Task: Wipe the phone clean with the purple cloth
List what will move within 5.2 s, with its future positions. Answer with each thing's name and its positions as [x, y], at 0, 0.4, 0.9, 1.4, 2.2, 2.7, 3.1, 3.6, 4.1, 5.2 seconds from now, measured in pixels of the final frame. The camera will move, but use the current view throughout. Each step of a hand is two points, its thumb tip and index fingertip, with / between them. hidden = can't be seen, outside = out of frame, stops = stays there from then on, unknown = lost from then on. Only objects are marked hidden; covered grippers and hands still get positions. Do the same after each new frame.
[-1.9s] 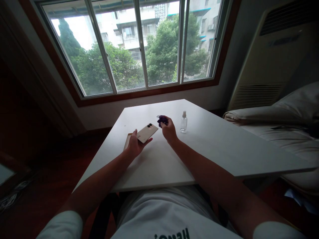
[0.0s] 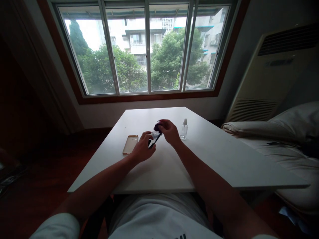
smartphone with cream back: [154, 137] [151, 139] [156, 137] [153, 144] [149, 147] stops
purple cloth: [158, 127] [154, 133] [161, 129] [157, 133] [145, 143] [151, 133] [146, 147] [153, 133] [152, 132] [154, 137]
left hand: [154, 146]/[154, 140] [152, 144]/[151, 137] [152, 135]/[148, 130] [145, 132]/[158, 136] [143, 133]/[155, 139] [147, 133]/[159, 141] [144, 133]/[156, 141] [147, 133]/[160, 141] [146, 133]/[159, 141] [142, 133]/[158, 142]
right hand: [159, 127]/[159, 122] [156, 128]/[162, 123] [157, 127]/[156, 130] [155, 132]/[155, 131] [146, 146]/[145, 146] [153, 134]/[151, 133] [147, 152]/[147, 150] [154, 134]/[153, 134] [154, 134]/[153, 134] [155, 139]/[155, 139]

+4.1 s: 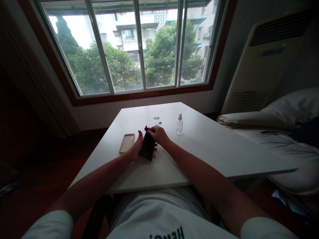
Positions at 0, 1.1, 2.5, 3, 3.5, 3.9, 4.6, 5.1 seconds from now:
purple cloth: [148, 129] [150, 134] [149, 137] [144, 148] [140, 151] [143, 136] [141, 149] [149, 151]
right hand: [149, 132]/[148, 131] [151, 137]/[151, 137] [150, 140]/[150, 140] [147, 156]/[147, 153] [142, 156]/[141, 154] [145, 139]/[144, 139] [143, 158]/[141, 157] [153, 157]/[150, 154]

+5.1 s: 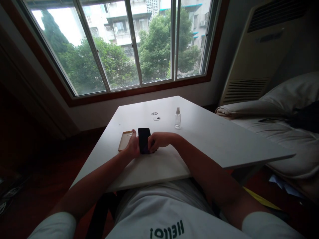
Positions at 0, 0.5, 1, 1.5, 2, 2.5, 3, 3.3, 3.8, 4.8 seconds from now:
purple cloth: [147, 147] [149, 133] [148, 131] [147, 133] [147, 143] [147, 148] [150, 130] [149, 135] [144, 145] [140, 132]
left hand: [136, 130]/[149, 133] [140, 129]/[152, 134] [140, 130]/[152, 134] [141, 133]/[149, 134] [142, 134]/[150, 137] [141, 133]/[148, 137] [142, 133]/[151, 137] [142, 134]/[150, 136] [142, 134]/[149, 137] [136, 128]/[148, 133]
right hand: [151, 153]/[149, 150] [149, 131]/[148, 130] [149, 131]/[148, 130] [148, 136]/[148, 135] [150, 149]/[151, 145] [151, 154]/[151, 151] [150, 134]/[151, 132] [149, 138]/[150, 136] [147, 152]/[146, 149] [142, 134]/[139, 132]

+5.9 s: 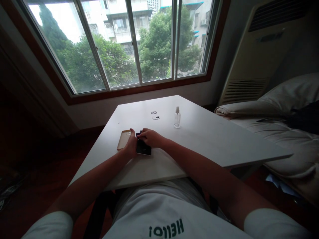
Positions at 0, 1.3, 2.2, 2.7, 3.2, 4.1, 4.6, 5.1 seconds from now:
smartphone with cream back: [144, 144] [145, 142] [145, 141] [143, 141] [144, 142] [149, 132] stops
purple cloth: [139, 135] [147, 140] [148, 131] [147, 129] [149, 130] [157, 123] stops
left hand: [136, 129]/[147, 134] [136, 128]/[151, 133] [135, 127]/[150, 133] [139, 129]/[149, 133] [147, 138]/[151, 137] [149, 133]/[145, 128] [153, 148]/[150, 130] [153, 148]/[150, 130]
right hand: [141, 138]/[137, 138] [149, 142]/[146, 140] [148, 131]/[147, 130] [146, 129]/[147, 128] [146, 129]/[149, 134] [155, 122]/[157, 125] stops

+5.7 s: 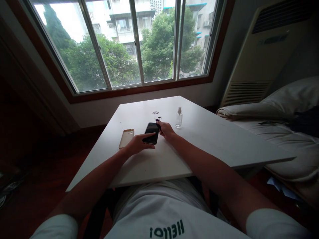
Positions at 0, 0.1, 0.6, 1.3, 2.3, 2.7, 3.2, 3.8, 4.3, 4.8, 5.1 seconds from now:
purple cloth: [158, 123] [158, 123] [157, 124] [158, 123] [158, 124] [153, 122] [146, 131] [153, 123] [149, 126] [153, 125] [154, 125]
left hand: [155, 148]/[154, 133] [155, 148]/[154, 134] [154, 148]/[154, 134] [155, 145]/[147, 125] [154, 144]/[152, 131] [155, 146]/[154, 137] [152, 138]/[151, 136] [157, 144]/[155, 142] [155, 140]/[153, 140] [158, 145]/[156, 144] [159, 147]/[157, 146]
right hand: [157, 122]/[159, 125] [157, 122]/[159, 126] [156, 122]/[158, 126] [157, 121]/[159, 125] [157, 122]/[159, 126] [152, 124]/[152, 123] [147, 130]/[144, 132] [152, 122]/[154, 119] [147, 126]/[148, 120] [151, 129]/[149, 124] [151, 128]/[150, 124]

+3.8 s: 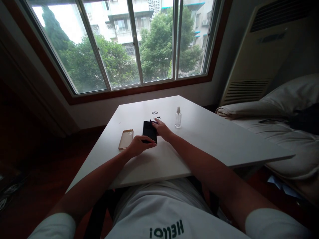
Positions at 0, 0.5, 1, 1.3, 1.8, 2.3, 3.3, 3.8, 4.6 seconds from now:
smartphone with cream back: [150, 132] [147, 131] [150, 134] [151, 135] [151, 136] [151, 135] [146, 131] [152, 131] [143, 130]
purple cloth: [153, 123] [148, 126] [152, 125] [153, 126] [146, 136] [150, 125] [142, 125] [150, 115] [146, 132]
left hand: [156, 144]/[154, 143] [154, 141]/[152, 140] [157, 145]/[155, 144] [159, 147]/[157, 146] [158, 147]/[156, 147] [158, 149]/[157, 148] [154, 146]/[154, 144] [157, 151]/[158, 149] [153, 141]/[152, 137]
right hand: [151, 123]/[153, 119] [146, 126]/[147, 120] [150, 129]/[148, 124] [151, 128]/[149, 124] [149, 138]/[146, 137] [150, 128]/[148, 126] [145, 128]/[143, 127] [151, 119]/[150, 116] [148, 134]/[143, 134]

